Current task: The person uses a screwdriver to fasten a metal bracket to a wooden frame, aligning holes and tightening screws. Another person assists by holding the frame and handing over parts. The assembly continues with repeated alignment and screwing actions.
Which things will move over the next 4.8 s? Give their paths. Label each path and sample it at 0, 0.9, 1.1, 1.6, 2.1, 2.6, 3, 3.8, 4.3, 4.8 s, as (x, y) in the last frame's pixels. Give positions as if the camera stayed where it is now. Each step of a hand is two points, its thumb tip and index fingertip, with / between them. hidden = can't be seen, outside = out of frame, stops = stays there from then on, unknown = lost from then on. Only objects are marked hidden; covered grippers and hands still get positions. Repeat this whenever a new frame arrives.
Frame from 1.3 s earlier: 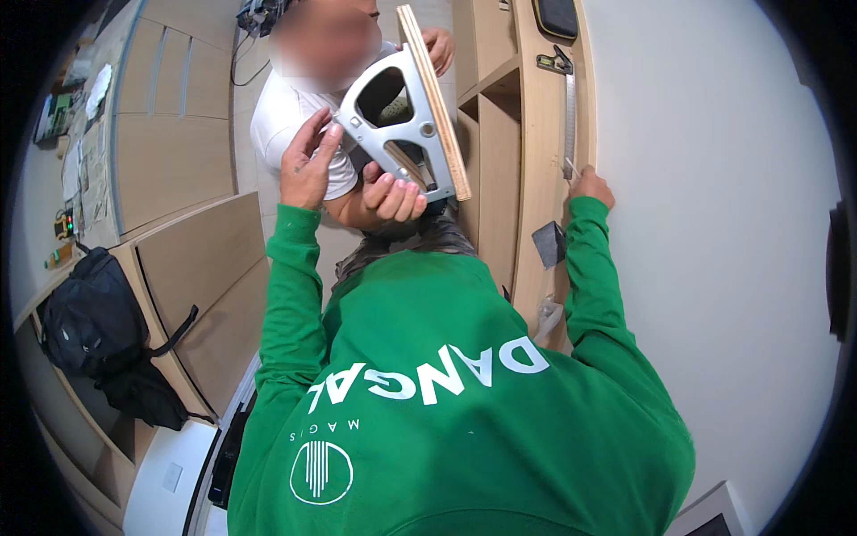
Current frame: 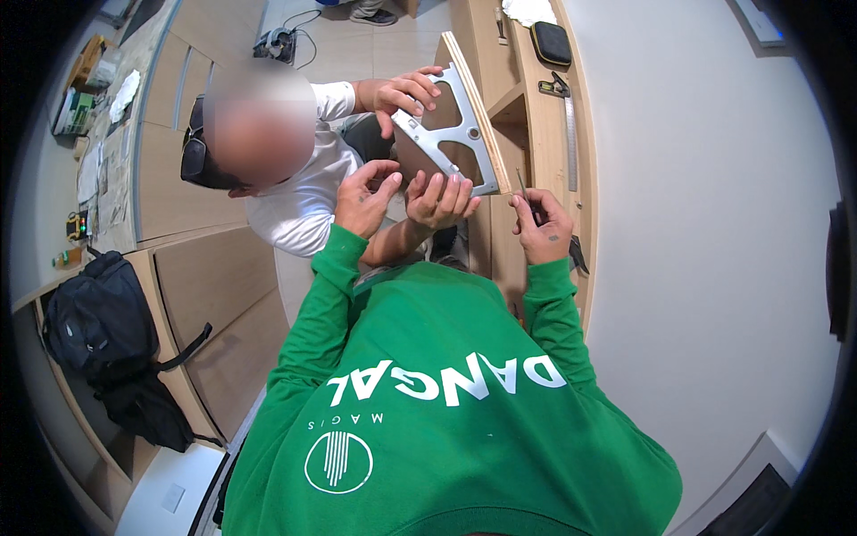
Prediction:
black-handled screwdriver: (530, 205) (484, 184) (478, 191) (457, 187) (463, 144) (470, 137) (465, 139) (445, 90) (434, 93) (425, 96)
left hand: (397, 178)/(397, 168) (440, 186)/(448, 165) (452, 189)/(457, 182) (415, 183)/(424, 181) (408, 186)/(422, 175) (401, 176)/(412, 172) (402, 175)/(411, 172) (432, 132)/(427, 135) (424, 139)/(413, 139) (419, 134)/(413, 130)
right hand: (516, 201)/(517, 197) (467, 181)/(472, 176) (467, 190)/(472, 186) (451, 195)/(444, 174) (456, 145)/(453, 135) (465, 139)/(460, 130) (460, 141)/(456, 135) (414, 82)/(426, 78) (390, 82)/(397, 99) (403, 98)/(429, 86)

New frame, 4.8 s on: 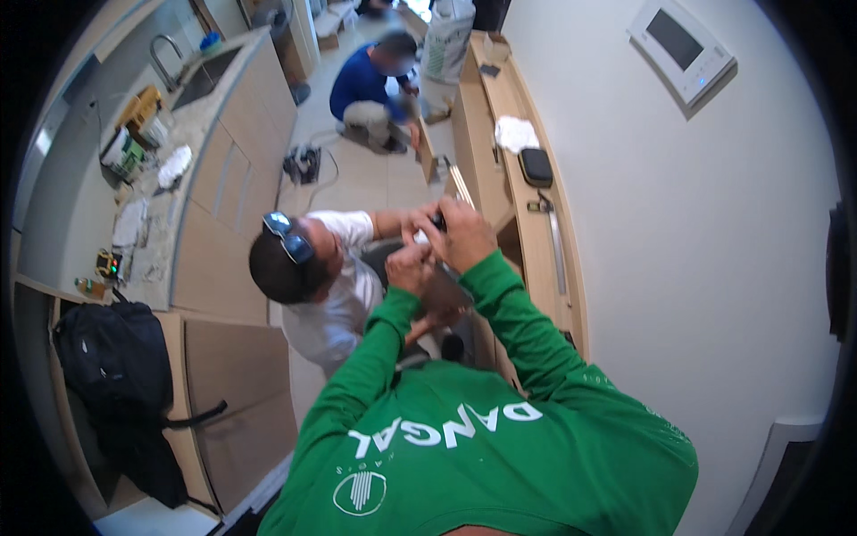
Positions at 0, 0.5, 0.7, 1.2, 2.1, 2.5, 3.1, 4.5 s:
right hand: (421, 224)/(440, 214) (433, 235)/(427, 213) (431, 232)/(436, 213) (433, 245)/(419, 210) (428, 241)/(431, 209) (431, 230)/(441, 216) (434, 232)/(437, 212) (431, 228)/(436, 209)

